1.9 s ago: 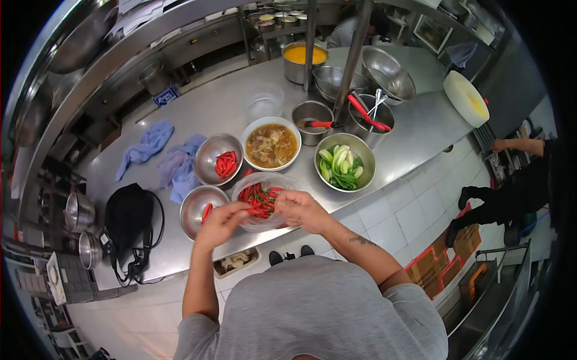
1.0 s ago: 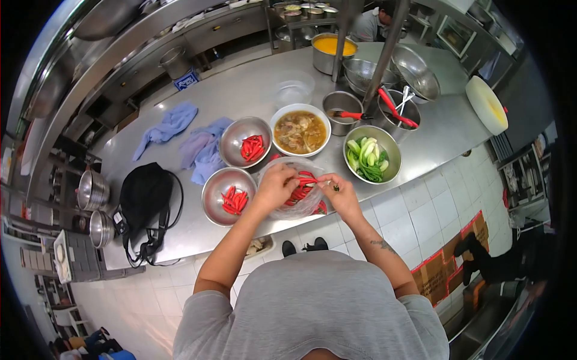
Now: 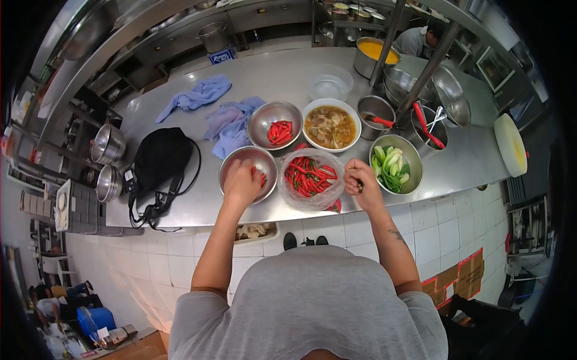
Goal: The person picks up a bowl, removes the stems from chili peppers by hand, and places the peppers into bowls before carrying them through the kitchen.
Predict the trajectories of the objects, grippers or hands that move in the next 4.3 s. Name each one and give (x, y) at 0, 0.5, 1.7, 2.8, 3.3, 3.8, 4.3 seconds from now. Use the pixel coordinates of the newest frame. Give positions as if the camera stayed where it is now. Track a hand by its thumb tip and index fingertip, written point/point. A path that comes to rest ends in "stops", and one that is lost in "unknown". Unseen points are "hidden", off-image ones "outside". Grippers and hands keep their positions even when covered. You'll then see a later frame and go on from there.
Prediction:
handful of green chili stems: (359, 185) hidden (350, 190) (338, 184) (331, 182) (324, 180) hidden
red chili pepper: hidden hidden hidden hidden (322, 176) (298, 164) (288, 200)
left hand: (256, 167)/(253, 166) (298, 173)/(301, 166) (261, 172)/(265, 163) (257, 178)/(261, 165) (307, 181)/(312, 175) (302, 169)/(302, 171) (294, 195)/(290, 197)
right hand: (350, 170)/(350, 177) (334, 175)/(330, 180) (348, 172)/(346, 178) (329, 166)/(329, 170) (336, 177)/(330, 178) (309, 179)/(308, 175) (301, 211)/(300, 207)

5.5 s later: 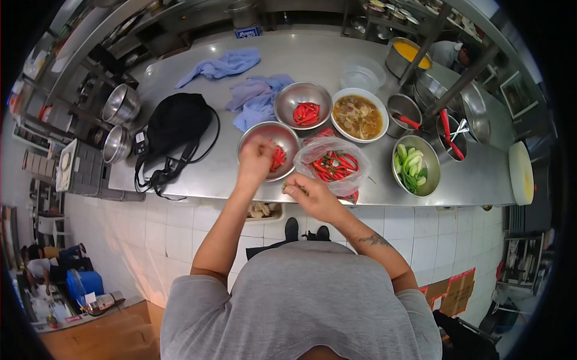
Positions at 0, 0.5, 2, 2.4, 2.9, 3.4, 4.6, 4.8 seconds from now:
handful of green chili stems: (300, 189) (355, 179) hidden (351, 193) (330, 181) (305, 168) hidden hidden
red chili pepper: hidden hidden hidden hidden (329, 158) (285, 149) hidden hidden
left hand: (269, 144)/(270, 147) (323, 144)/(322, 136) (286, 150)/(289, 143) (271, 143)/(283, 139) (320, 162)/(320, 156) (266, 157)/(273, 150) (316, 160)/(322, 157) (317, 167)/(320, 163)
right hand: (289, 189)/(289, 187) (353, 165)/(350, 173) (301, 135)/(301, 141) (352, 174)/(351, 172) (340, 167)/(338, 169) (293, 140)/(298, 148) (348, 195)/(342, 210) (346, 195)/(338, 201)

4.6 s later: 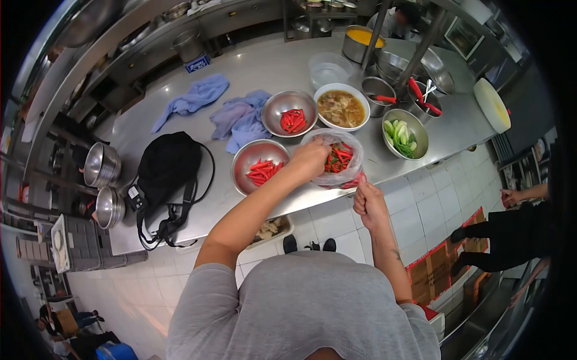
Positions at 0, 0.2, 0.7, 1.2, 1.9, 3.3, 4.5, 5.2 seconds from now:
steel bowl of red chilies: (261, 167) (261, 167) (261, 167) (261, 167) (261, 167) (261, 167) (261, 167) (279, 170)
steel bowl of red chilies: (289, 113) (289, 113) (289, 113) (289, 113) (289, 113) (289, 113) (288, 109) (343, 169)
clear plastic bag of chilies: (335, 158) (335, 158) (335, 158) (335, 158) (332, 159) (459, 127) stops
handful of green chili stems: hidden hidden hidden (357, 197) hidden (427, 140) hidden hidden
left hand: (322, 159)/(325, 154) (323, 166)/(324, 161) (329, 188)/(326, 181) (270, 167)/(267, 163) (311, 150)/(307, 138) (411, 140)/(405, 111) (262, 109)/(256, 102) (257, 181)/(247, 171)
right hand: (363, 179)/(363, 194) (361, 179)/(356, 188) (336, 176)/(334, 180) (356, 184)/(352, 185) (359, 159)/(359, 162) (417, 133)/(413, 133) (337, 138)/(333, 150) (368, 172)/(368, 186)

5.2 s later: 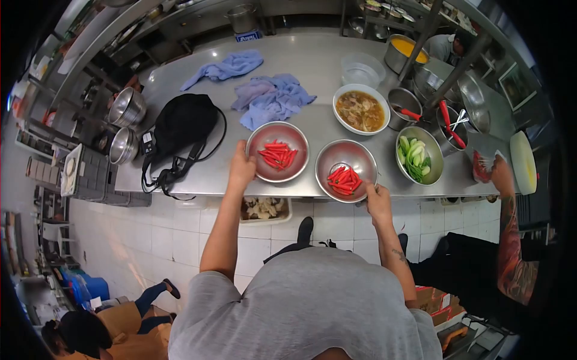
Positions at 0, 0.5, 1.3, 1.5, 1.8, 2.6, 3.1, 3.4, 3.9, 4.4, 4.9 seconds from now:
steel bowl of red chilies: (278, 151) (344, 164) (407, 241) (417, 272) (418, 339) (447, 359) (485, 339) (504, 317) (522, 286) (536, 231) (539, 197)
steel bowl of red chilies: (345, 171) (354, 196) (389, 253) hidden hidden hidden hidden hidden hidden hidden hidden
blue and lilac cloth: (270, 99) (270, 99) (331, 151) (338, 158) (297, 151) hidden hidden hidden hidden hidden hidden
left hand: (255, 156)/(249, 145) (316, 158)/(315, 145) (364, 172)/(368, 161) (357, 175)/(365, 163) (352, 169)/(355, 154) (458, 329)/(458, 327) (467, 273)/(465, 269) (461, 280)/(459, 277) (513, 262)/(510, 259) (535, 229)/(534, 227) (538, 196)/(537, 194)
right hand: (368, 181)/(364, 195) (374, 186)/(370, 197) (410, 264)/(399, 267) (416, 296)/(404, 299) (409, 357)/(404, 353) outside (479, 350)/(477, 349) (500, 328)/(498, 328) (520, 296)/(519, 296) (538, 238)/(536, 240) (549, 196)/(548, 199)

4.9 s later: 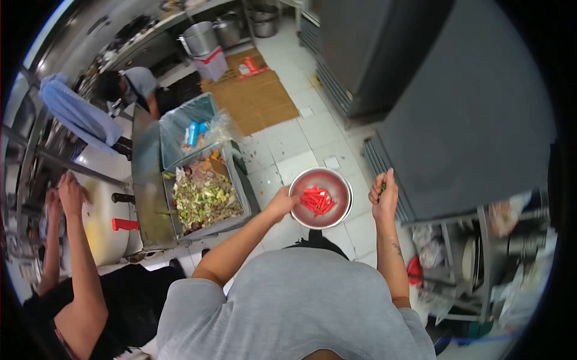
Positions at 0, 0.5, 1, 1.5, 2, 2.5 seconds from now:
steel bowl of red chilies: (318, 198) (269, 129) (241, 63) (238, 31) (230, 8) outside
steel bowl of red chilies: hidden hidden (246, 59) (260, 23) (254, 8) outside
left hand: (299, 202)/(303, 195) (256, 137)/(256, 132) (232, 70)/(232, 69) (228, 34)/(228, 35) (223, 10)/(222, 11) outside
right hand: (389, 169)/(380, 185) (186, 85)/(193, 89) (253, 40)/(253, 44) (269, 16)/(266, 22) (261, 4)/(260, 8) outside

